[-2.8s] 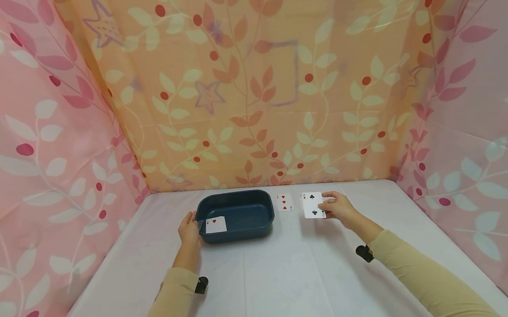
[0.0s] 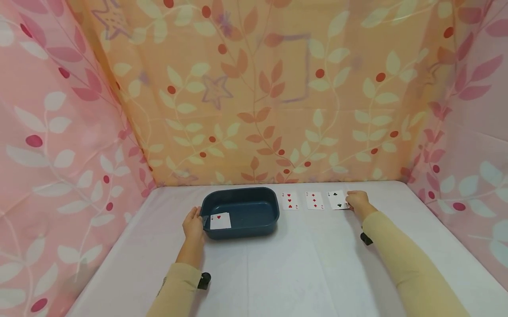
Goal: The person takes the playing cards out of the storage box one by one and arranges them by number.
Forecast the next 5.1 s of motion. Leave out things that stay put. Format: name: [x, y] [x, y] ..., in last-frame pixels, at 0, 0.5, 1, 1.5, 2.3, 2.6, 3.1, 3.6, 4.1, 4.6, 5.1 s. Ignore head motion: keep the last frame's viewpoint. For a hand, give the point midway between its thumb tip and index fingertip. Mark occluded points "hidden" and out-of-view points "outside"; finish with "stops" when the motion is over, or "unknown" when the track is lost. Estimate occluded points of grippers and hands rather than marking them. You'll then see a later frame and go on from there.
right hand: [347, 197] [355, 197] [347, 197] [329, 196] [293, 199] [286, 198] [269, 200] [254, 203] [245, 205] [232, 209] [223, 217]

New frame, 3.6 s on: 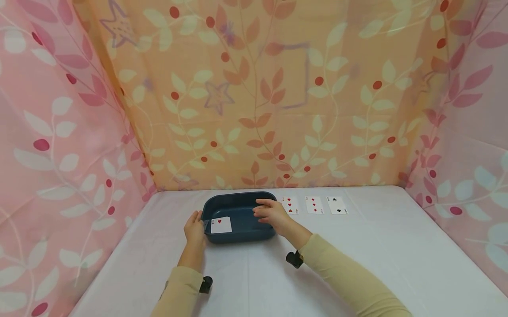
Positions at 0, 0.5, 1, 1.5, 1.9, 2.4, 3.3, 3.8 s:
two of hearts playing card: [221, 226] [221, 226] [221, 226] [221, 226] [220, 226] [217, 222] [236, 215] hidden
right hand: [255, 206] [246, 208] [233, 213] [224, 221] [222, 226] [219, 223] [239, 207] unknown

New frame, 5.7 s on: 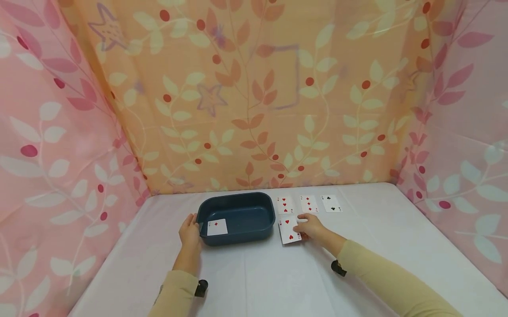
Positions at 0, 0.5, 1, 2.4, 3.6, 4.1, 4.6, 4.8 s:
two of clubs playing card: [331, 203] [331, 203] [331, 203] [330, 202] [331, 212] [331, 214] [331, 227] [325, 230]
right hand: [296, 225] [295, 228] [299, 227] [335, 210] [343, 221] [336, 215] [335, 230] [328, 234]

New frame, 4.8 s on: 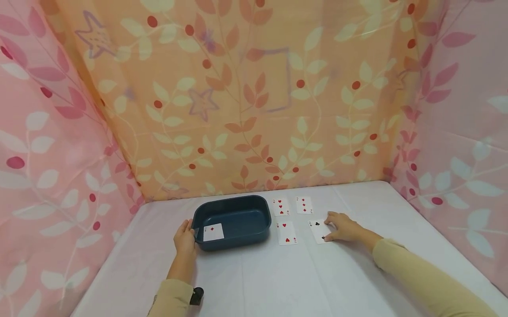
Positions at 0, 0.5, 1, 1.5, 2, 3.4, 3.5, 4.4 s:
two of clubs playing card: [321, 231] [308, 230] stops
right hand: [325, 235] [311, 232] [311, 218] [302, 211] [272, 206] [212, 229] [211, 229] [215, 231]

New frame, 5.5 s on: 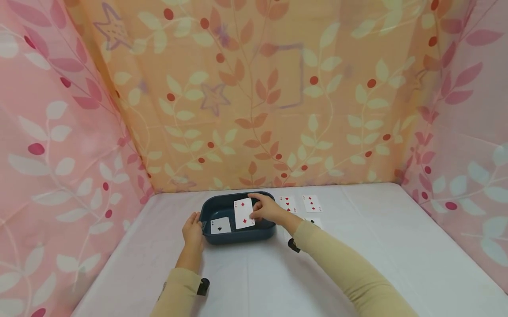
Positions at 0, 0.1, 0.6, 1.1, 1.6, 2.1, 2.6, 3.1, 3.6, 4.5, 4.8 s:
two of diamonds playing card: hidden [248, 213] [259, 213] [268, 213] [277, 214] [289, 215] [304, 216] [316, 218] [327, 218] [344, 226] [350, 229]

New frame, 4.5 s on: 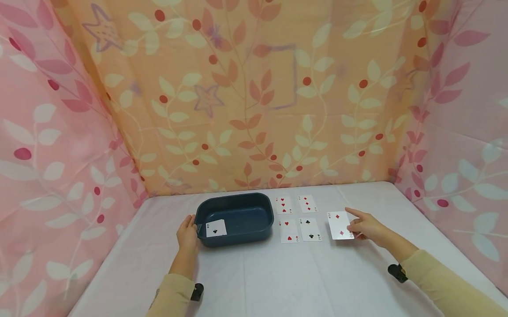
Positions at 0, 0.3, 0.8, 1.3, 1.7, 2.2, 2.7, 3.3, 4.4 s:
two of diamonds playing card: [340, 225] [345, 228] [350, 230] stops
right hand: [348, 221] [355, 224] [360, 227] unknown

